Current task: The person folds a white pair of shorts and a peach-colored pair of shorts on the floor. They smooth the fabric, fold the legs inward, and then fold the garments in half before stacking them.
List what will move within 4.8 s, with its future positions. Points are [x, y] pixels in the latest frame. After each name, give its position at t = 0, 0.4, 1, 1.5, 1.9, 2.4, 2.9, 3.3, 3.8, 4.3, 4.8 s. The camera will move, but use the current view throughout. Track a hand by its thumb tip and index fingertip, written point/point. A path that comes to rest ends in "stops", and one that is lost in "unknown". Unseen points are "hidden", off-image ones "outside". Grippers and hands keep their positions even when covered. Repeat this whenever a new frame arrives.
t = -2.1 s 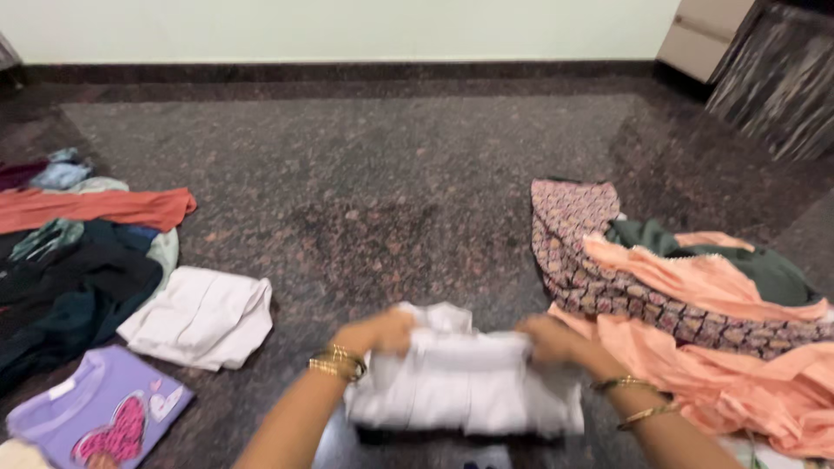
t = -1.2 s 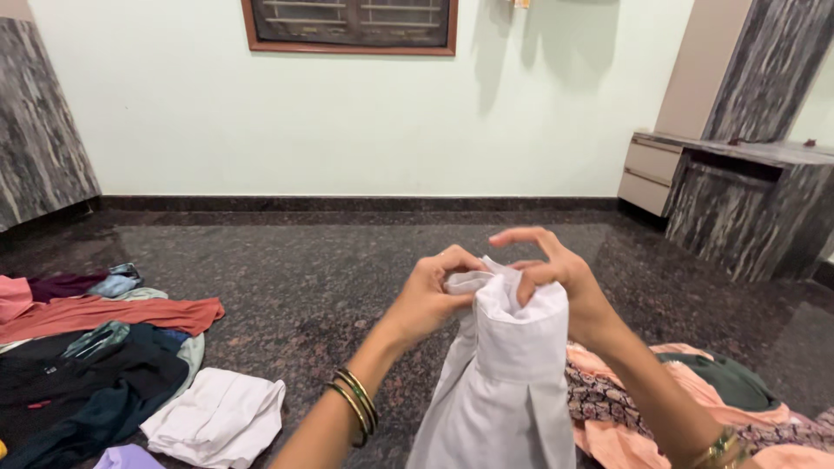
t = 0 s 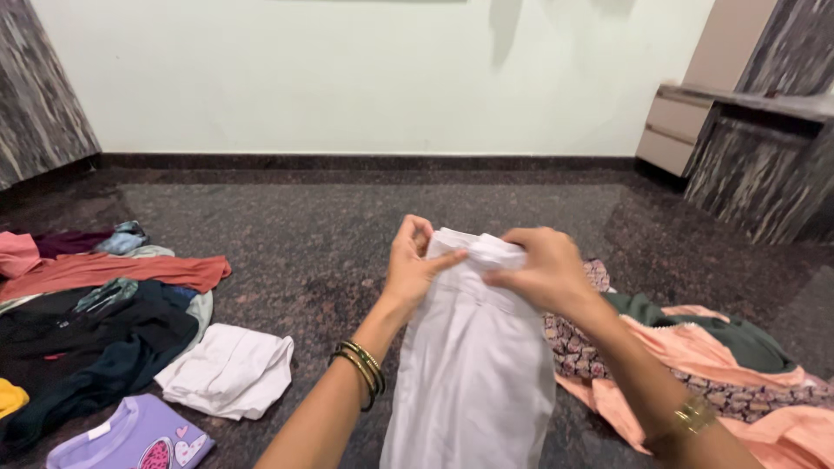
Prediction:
white shorts: [472, 358] [420, 292] [451, 389] [465, 388] [462, 385] [440, 386] [434, 391] [437, 397] [438, 402] [467, 353] [464, 353]
left hand: [464, 252]/[435, 233] [389, 247]/[383, 245] [449, 448]/[449, 394] [412, 402]/[392, 371] [445, 397]/[430, 363] [468, 416]/[460, 384] [479, 414]/[468, 379] [481, 433]/[476, 407] [450, 385]/[438, 371] [399, 343]/[437, 346] [392, 338]/[425, 319]
right hand: [488, 280]/[499, 252] [493, 244]/[498, 240] [496, 381]/[511, 358] [484, 402]/[489, 377] [536, 399]/[564, 415] [460, 353]/[482, 354] [432, 378]/[445, 351] [435, 385]/[445, 366] [441, 400]/[450, 361] [433, 351]/[433, 326] [491, 346]/[492, 340]

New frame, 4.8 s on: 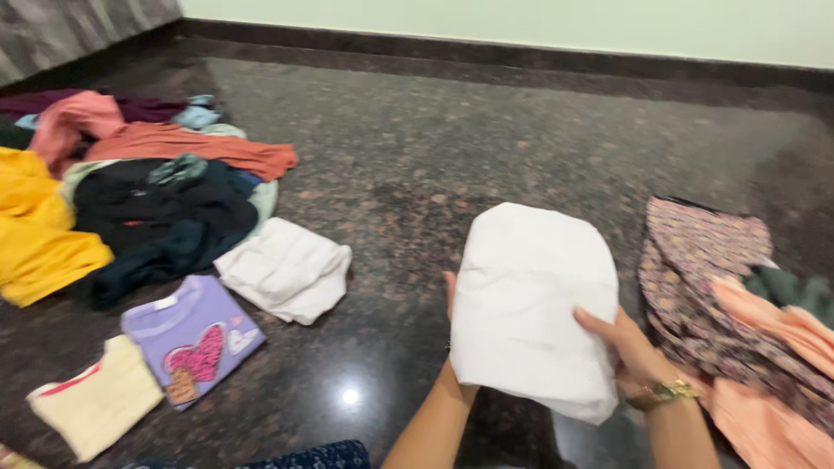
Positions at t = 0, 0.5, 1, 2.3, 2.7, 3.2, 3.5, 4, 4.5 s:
white shorts: [534, 307] [406, 306] [317, 202] [291, 256] [297, 260] [283, 273] stops
peach dotted shorts: [775, 430] [775, 430] [775, 430] [775, 430] [775, 430] [775, 430] [775, 430] [775, 430] outside
left hand: [447, 274]/[491, 257] [342, 313]/[353, 288] [172, 274]/[232, 249] [247, 271]/[225, 276] [274, 260]/[258, 242] [386, 297]/[363, 266] [516, 328]/[510, 283] [698, 444]/[692, 403] [702, 425]/[697, 398]
right hand: [576, 309]/[574, 298] [442, 270]/[429, 286] [307, 229]/[306, 224] [285, 220]/[285, 199] [297, 284]/[289, 258] [442, 355]/[436, 328] [649, 367]/[645, 366] outside outside

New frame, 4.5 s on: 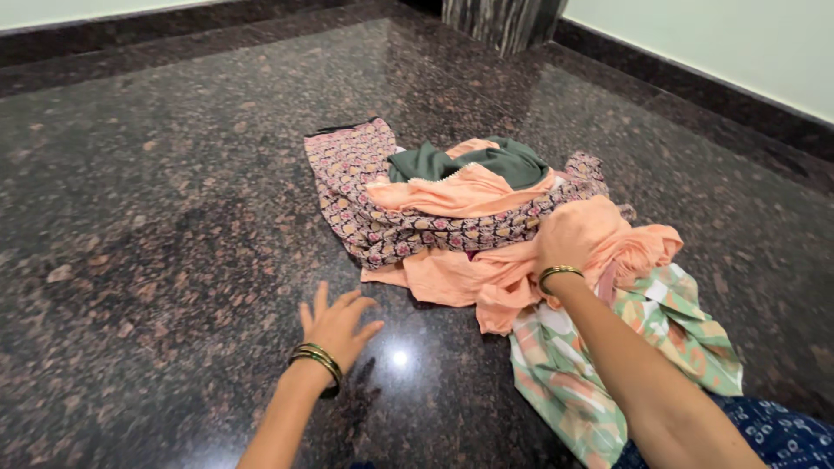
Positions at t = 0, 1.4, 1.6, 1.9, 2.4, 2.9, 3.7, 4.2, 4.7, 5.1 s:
peach dotted shorts: [573, 258] [134, 322] [57, 468] [140, 441] [255, 454] [234, 433] [330, 335] [310, 446] [244, 451] [230, 430]
left hand: [379, 328]/[372, 307] outside outside outside [256, 340]/[238, 302] [95, 302]/[89, 311] [246, 366]/[240, 302] [311, 353]/[325, 326] [145, 297]/[176, 307] [189, 339]/[172, 327]
right hand: [540, 241]/[550, 239] [268, 161]/[236, 173] [237, 226]/[261, 173] [161, 401]/[205, 327] [219, 368]/[204, 303] [304, 280]/[267, 271] [267, 318]/[243, 297] [283, 357]/[260, 344] [223, 358]/[218, 320] [259, 284]/[222, 278]

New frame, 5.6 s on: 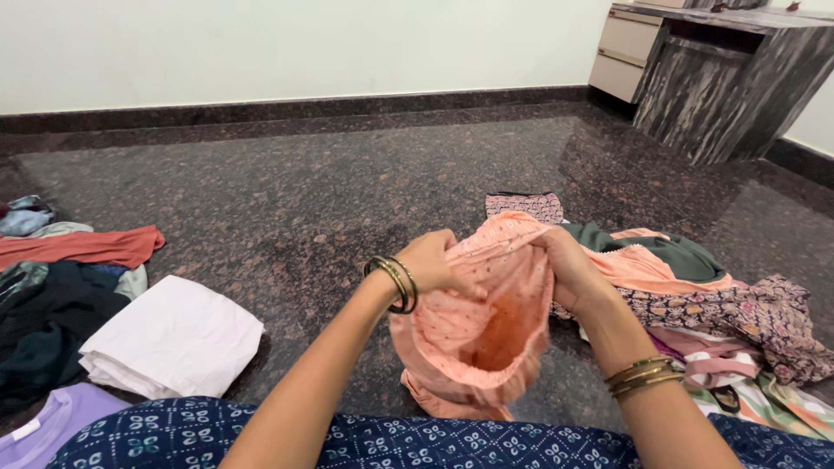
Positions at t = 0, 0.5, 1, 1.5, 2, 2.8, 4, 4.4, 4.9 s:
peach dotted shorts: [476, 315] [492, 323] [482, 312] [480, 313] [474, 311] [477, 311] [484, 309] [474, 316] [470, 313]
left hand: [463, 276]/[451, 259] [482, 268]/[468, 252] [451, 234]/[452, 225] [462, 233]/[466, 225] [450, 233]/[450, 224] [440, 231]/[433, 219] [456, 259]/[448, 239] [471, 236]/[476, 230] [439, 234]/[432, 205]
right hand: [515, 235]/[497, 234] [519, 239]/[514, 237] [507, 260]/[500, 234] [491, 271]/[493, 248] [499, 253]/[485, 236] [482, 270]/[483, 247] [498, 249]/[495, 228] [491, 266]/[502, 238] [477, 277]/[470, 251]

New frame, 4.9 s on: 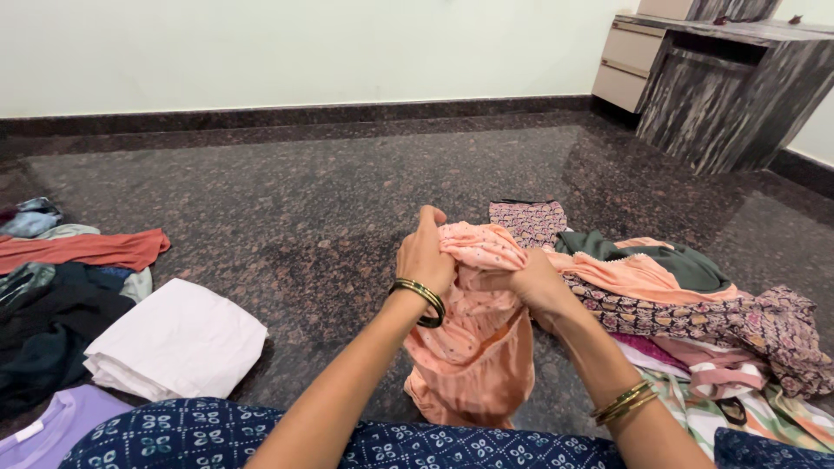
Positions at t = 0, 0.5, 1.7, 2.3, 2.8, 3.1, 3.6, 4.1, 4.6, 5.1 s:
peach dotted shorts: [473, 323] [483, 325] [480, 325] [489, 322] [464, 315] [470, 318] [456, 281] [478, 282] [499, 291] [483, 248]
left hand: [443, 245]/[436, 215] [477, 256]/[458, 233] [465, 250]/[471, 238] [488, 249]/[480, 236] [434, 234]/[459, 229] [454, 244]/[472, 239] [424, 216]/[453, 226] [449, 254]/[434, 210] [429, 271]/[399, 262] [386, 195]/[393, 177]
right hand: [480, 287]/[473, 262] [503, 260]/[510, 239] [512, 266]/[516, 248] [537, 263]/[496, 250] [508, 242]/[525, 231] [495, 250]/[495, 254] [596, 211]/[578, 207] [586, 225]/[626, 190] [546, 219]/[531, 212] [587, 218]/[576, 206]

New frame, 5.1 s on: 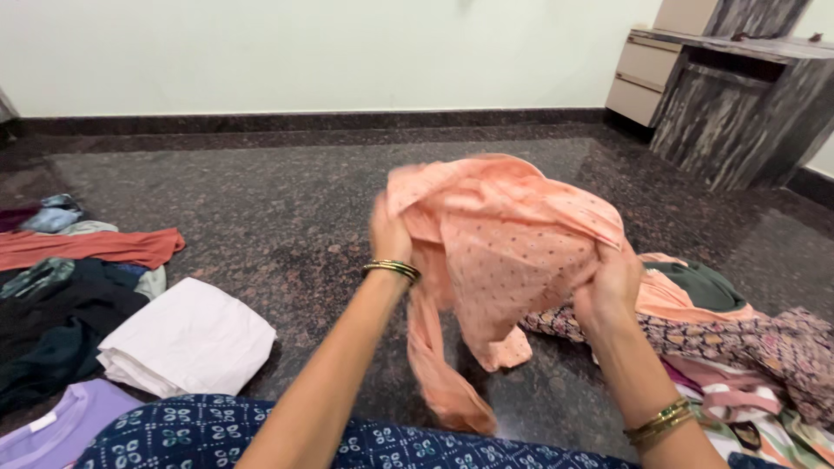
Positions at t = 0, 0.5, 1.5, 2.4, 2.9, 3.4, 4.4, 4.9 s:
peach dotted shorts: [495, 254] [450, 340] [474, 319] [496, 329] [492, 331] [487, 328] stops
left hand: [400, 200]/[407, 182] [465, 253]/[461, 240] [455, 233]/[450, 230] [491, 251]/[491, 236] [500, 256]/[506, 252] [459, 249]/[474, 236] [460, 256]/[462, 246] [483, 270]/[473, 247]
right hand: [601, 226]/[590, 214] [479, 292]/[496, 246] [514, 272]/[522, 260] [513, 269]/[531, 259] [527, 271]/[538, 254] [510, 283]/[520, 264] [520, 263]/[509, 260] [494, 271]/[520, 247]

